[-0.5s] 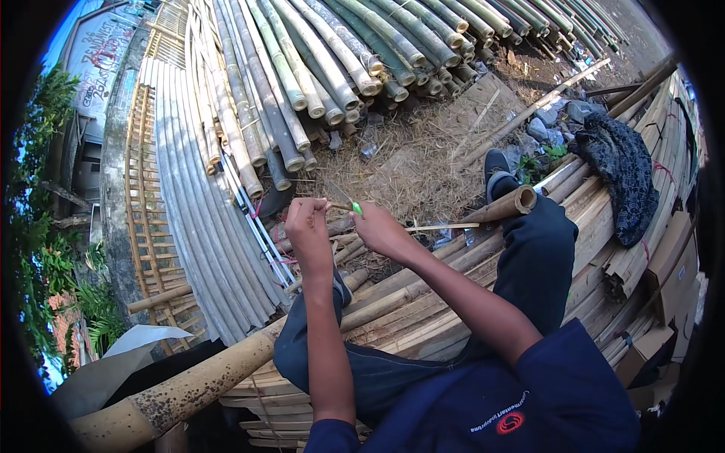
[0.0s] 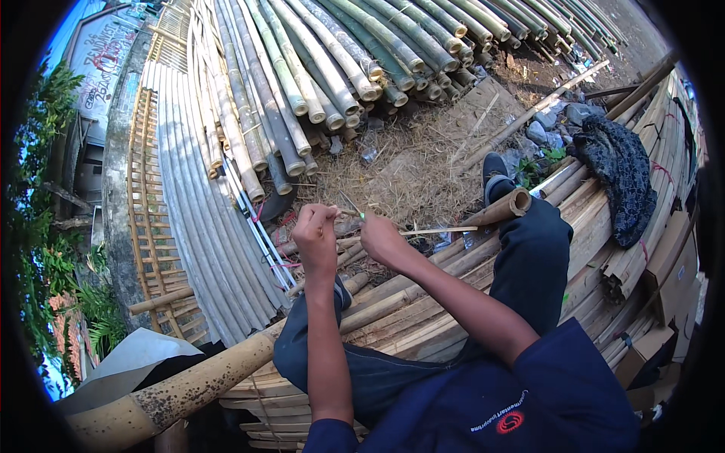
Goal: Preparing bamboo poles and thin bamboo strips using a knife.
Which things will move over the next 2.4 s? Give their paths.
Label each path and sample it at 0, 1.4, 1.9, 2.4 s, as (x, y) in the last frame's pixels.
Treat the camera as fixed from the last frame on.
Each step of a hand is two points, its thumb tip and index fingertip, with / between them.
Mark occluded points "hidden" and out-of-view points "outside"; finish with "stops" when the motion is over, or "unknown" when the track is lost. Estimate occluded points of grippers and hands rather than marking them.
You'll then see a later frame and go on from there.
green-handled knife: (359, 212) (349, 210) (370, 217) (380, 220)
short bamboo piece: (346, 212) (341, 213) (355, 215) (356, 225)
right hand: (357, 220)/(365, 220) (353, 221)/(361, 223) (367, 229)/(372, 231) (375, 220)/(383, 226)

